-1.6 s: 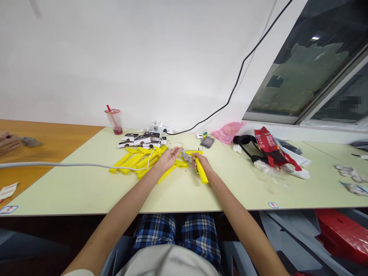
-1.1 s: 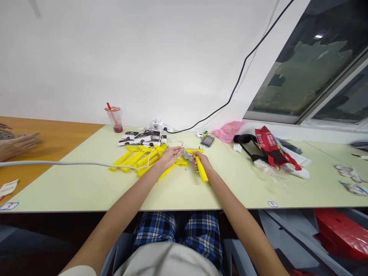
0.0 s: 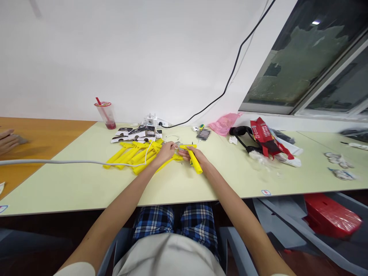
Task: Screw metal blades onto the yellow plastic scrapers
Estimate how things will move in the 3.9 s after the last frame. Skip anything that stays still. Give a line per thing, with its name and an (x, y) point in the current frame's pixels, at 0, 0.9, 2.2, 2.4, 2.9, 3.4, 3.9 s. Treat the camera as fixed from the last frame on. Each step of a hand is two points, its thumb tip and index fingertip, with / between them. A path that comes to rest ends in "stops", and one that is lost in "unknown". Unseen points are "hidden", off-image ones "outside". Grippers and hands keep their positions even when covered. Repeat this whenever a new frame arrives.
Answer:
left hand: (174, 145)/(178, 148) (184, 148)/(188, 149) (186, 153)/(190, 148) (186, 152)/(188, 149) (189, 154)/(189, 148) stops

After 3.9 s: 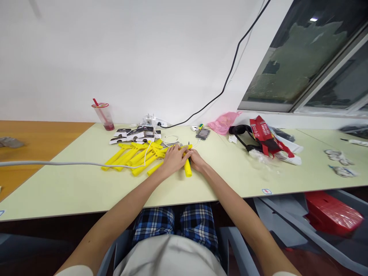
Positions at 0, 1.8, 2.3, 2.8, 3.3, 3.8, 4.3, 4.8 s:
yellow plastic scraper: (187, 164) (169, 149) (168, 149) (169, 149) (169, 149) (176, 156) (179, 162) (180, 163)
green and yellow screwdriver: hidden (192, 156) (193, 156) (194, 156) (194, 157) (197, 153) (200, 156) (199, 158)
left hand: (190, 152)/(188, 147) (172, 143)/(167, 141) (173, 141)/(169, 139) (173, 142)/(168, 138) (174, 141)/(169, 138) (182, 149)/(180, 143) (187, 156)/(186, 150) (188, 157)/(188, 151)
right hand: (182, 151)/(183, 151) (186, 149)/(187, 144) (187, 146)/(188, 145) (188, 146)/(190, 145) (188, 145)/(191, 146) (195, 139)/(197, 142) (192, 140)/(197, 145) (185, 147)/(190, 149)

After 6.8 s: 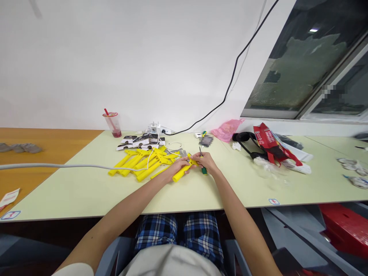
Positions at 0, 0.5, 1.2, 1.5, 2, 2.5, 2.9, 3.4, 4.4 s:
green and yellow screwdriver: (204, 167) (203, 167) (203, 167) (203, 167) (203, 163) (205, 158) (205, 158) (205, 159) (210, 160)
left hand: (191, 164)/(190, 159) (191, 165)/(189, 158) (190, 164)/(189, 159) (191, 164)/(190, 159) (190, 163)/(188, 158) (187, 159)/(183, 156) (187, 160)/(184, 156) (186, 159)/(184, 154) (185, 158)/(181, 154)
right hand: (187, 158)/(194, 158) (187, 157)/(194, 157) (189, 157)/(193, 158) (189, 158)/(194, 157) (193, 151)/(199, 153) (202, 152)/(205, 149) (202, 151)/(205, 149) (202, 150)/(206, 149) (200, 161)/(201, 158)

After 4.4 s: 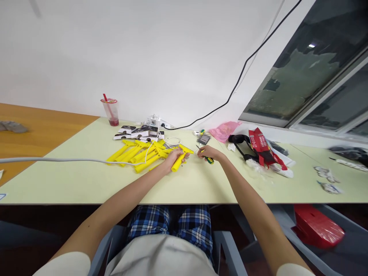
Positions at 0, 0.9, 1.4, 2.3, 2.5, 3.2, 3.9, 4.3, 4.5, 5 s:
right hand: (197, 157)/(199, 155) (193, 151)/(200, 156) (198, 150)/(199, 151) (193, 156)/(196, 156) stops

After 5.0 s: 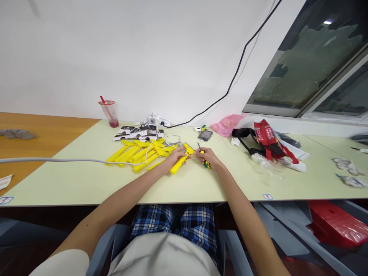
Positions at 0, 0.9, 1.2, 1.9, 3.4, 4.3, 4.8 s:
yellow plastic scraper: (179, 162) (179, 160) (179, 160) (178, 158) (177, 157) (174, 160) (168, 161)
green and yellow screwdriver: (205, 161) (211, 149) (208, 135) (190, 118) (186, 128) (185, 130) (175, 128)
left hand: (188, 155)/(186, 148) (185, 153)/(184, 148) (187, 154)/(184, 148) (184, 151)/(185, 149) (184, 149)/(183, 148) (182, 150)/(179, 148) (177, 150)/(175, 148)
right hand: (192, 153)/(196, 154) (212, 139)/(215, 142) (202, 132)/(206, 133) (185, 118)/(187, 116) (185, 128)/(179, 123) (180, 133)/(183, 133) (172, 129)/(173, 133)

